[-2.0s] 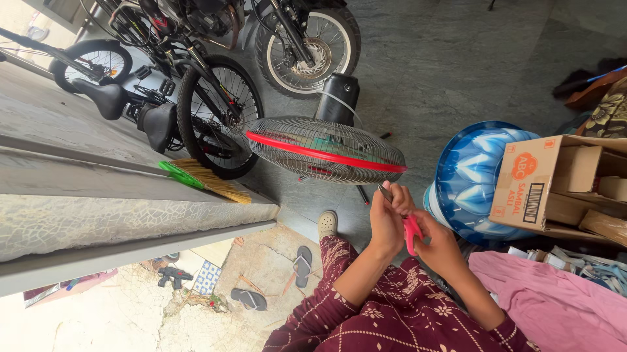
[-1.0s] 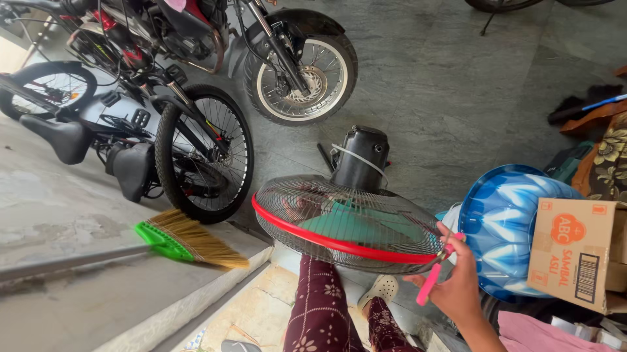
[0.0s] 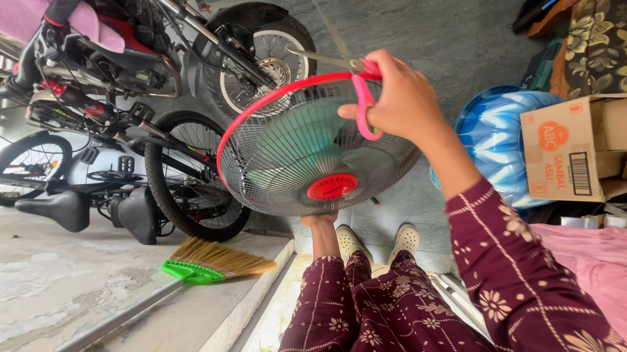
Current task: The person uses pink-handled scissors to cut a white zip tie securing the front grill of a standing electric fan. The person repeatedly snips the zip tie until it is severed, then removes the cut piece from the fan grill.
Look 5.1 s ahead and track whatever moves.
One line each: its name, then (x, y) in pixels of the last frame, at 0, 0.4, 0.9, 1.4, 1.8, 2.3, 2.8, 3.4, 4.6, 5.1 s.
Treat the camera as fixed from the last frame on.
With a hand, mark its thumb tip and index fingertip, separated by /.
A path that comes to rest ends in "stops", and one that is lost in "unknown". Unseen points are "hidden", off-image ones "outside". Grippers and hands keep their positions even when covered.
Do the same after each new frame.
pink-handled scissors: (360, 78) (378, 71) (454, 174) (442, 180) (431, 183) (413, 185) (416, 209) (410, 186) (400, 190) (398, 194)
standing electric fan with red rim: (318, 145) (311, 145) (312, 142) (300, 154) (301, 156) (345, 194) stops
left hand: (302, 204)/(309, 186) (301, 209)/(306, 187) (287, 190)/(301, 170) (291, 208)/(305, 184) (309, 202)/(323, 184) (392, 191)/(391, 183) (405, 195)/(404, 192) (377, 177)/(377, 171) (349, 183)/(353, 178) (338, 193)/(343, 187)
right hand: (342, 116)/(370, 64) (358, 111)/(385, 55) (438, 189)/(457, 169) (432, 200)/(439, 179) (426, 203)/(429, 177) (417, 201)/(421, 173) (418, 208)/(410, 183) (396, 183)/(393, 172) (388, 183)/(389, 180) (386, 192)/(386, 187)

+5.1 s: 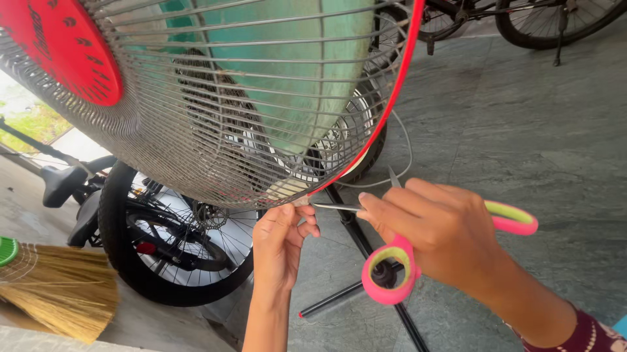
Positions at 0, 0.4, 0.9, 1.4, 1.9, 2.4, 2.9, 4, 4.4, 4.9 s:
pink-handled scissors: (400, 244) (378, 233) (377, 232) (369, 197) (402, 189) (389, 230) (382, 231) (368, 255) (370, 263) (382, 233)
left hand: (286, 206)/(304, 206) (281, 206)/(296, 210) (285, 204)/(301, 205) (296, 204)/(311, 204) (306, 200)/(325, 194) (328, 217)/(352, 202) (346, 210)/(356, 215) (320, 215)/(346, 202) (294, 214)/(314, 206) (277, 201)/(295, 195)
right hand: (369, 223)/(369, 200) (350, 213)/(350, 191) (356, 215)/(354, 192) (367, 211)/(372, 201) (360, 208)/(368, 216) (363, 180)/(354, 222) (387, 194)/(401, 163) (352, 236)/(331, 228) (352, 249)/(329, 234) (348, 235)/(338, 221)

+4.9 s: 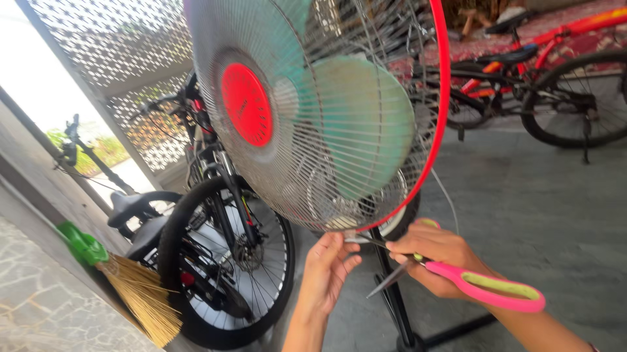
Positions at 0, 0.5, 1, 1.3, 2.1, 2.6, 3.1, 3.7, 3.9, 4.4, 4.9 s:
pink-handled scissors: (426, 262) (428, 247) (426, 240) (436, 254) (434, 236) (424, 232) (426, 244) (438, 266) (433, 281) (416, 270) (411, 254)
left hand: (336, 234)/(349, 232) (341, 233)/(355, 236) (343, 233)/(355, 237) (346, 234)/(360, 238) (347, 236)/(361, 237) (348, 235)/(359, 237) (344, 234)/(357, 235) (349, 239)/(355, 234) (348, 238)/(354, 235) (341, 241)/(345, 240) (340, 244)/(344, 247)
right hand: (398, 262)/(393, 249) (407, 254)/(395, 241) (396, 245)/(398, 240) (404, 248)/(401, 249) (418, 225)/(408, 231) (405, 222)/(400, 226) (408, 232)/(400, 236) (413, 255)/(412, 244) (400, 261)/(395, 250) (399, 262)/(383, 254) (379, 249)/(378, 241)

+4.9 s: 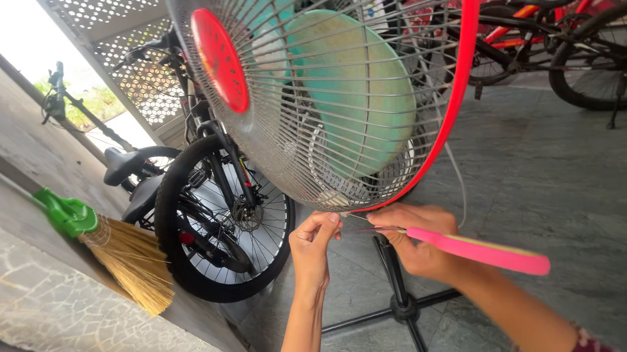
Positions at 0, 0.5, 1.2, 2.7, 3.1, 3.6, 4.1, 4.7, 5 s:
pink-handled scissors: (411, 233) (405, 265) (416, 257) (417, 224) (420, 233) (416, 234) (411, 235) (398, 256) (403, 263)
left hand: (335, 217)/(339, 220) (334, 216)/(338, 217) (335, 215)/(345, 214) (332, 208)/(345, 210) (331, 208)/(345, 210) (331, 209)/(343, 212) (332, 208)/(341, 212) (334, 209)/(348, 207) (356, 236)/(370, 234)
right hand: (377, 226)/(375, 218) (386, 252)/(371, 236) (378, 236)/(379, 237) (376, 217)/(387, 238) (380, 223)/(387, 239) (378, 225)/(387, 240) (373, 222)/(376, 242) (383, 226)/(377, 247) (396, 234)/(382, 264)

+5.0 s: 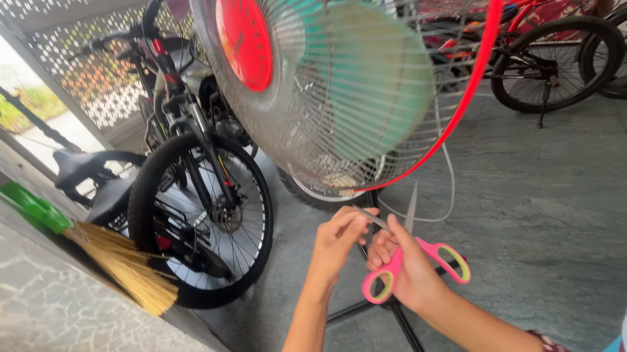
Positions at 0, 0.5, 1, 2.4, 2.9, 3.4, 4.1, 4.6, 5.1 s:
pink-handled scissors: (406, 242) (407, 251) (418, 260) (396, 224) (396, 222) (396, 223) (394, 217) (409, 219) (408, 220)
left hand: (362, 220)/(372, 219) (368, 204)/(382, 212) (376, 201)/(388, 205) (338, 195)/(355, 196) (338, 195)/(353, 200) (340, 196)/(355, 199) stops
right hand: (396, 218)/(386, 246) (430, 285)/(415, 272) (408, 256)/(399, 218) (418, 216)/(405, 200) (418, 212)/(405, 201) (416, 206)/(404, 200) (407, 217)/(405, 206) (416, 202)/(399, 189) (417, 204)/(400, 188)

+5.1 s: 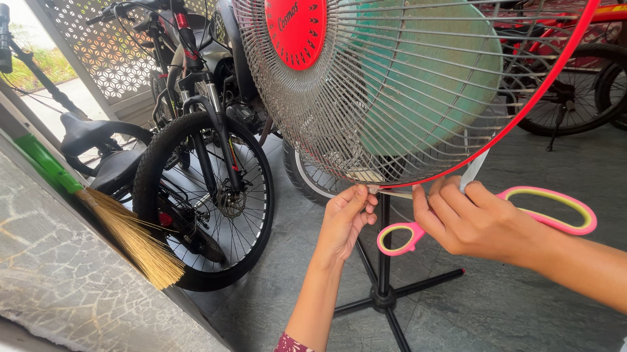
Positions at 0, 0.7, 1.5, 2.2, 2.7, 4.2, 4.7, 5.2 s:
pink-handled scissors: (431, 217) (436, 217) (442, 219) (446, 217) (444, 217) (457, 205) (425, 219) (426, 239)
right hand: (442, 202)/(427, 185) (441, 206)/(424, 186) (449, 208)/(430, 186) (452, 207)/(435, 183) (452, 208)/(433, 184) (441, 208)/(423, 181) (430, 223)/(416, 198) (424, 238)/(404, 190)

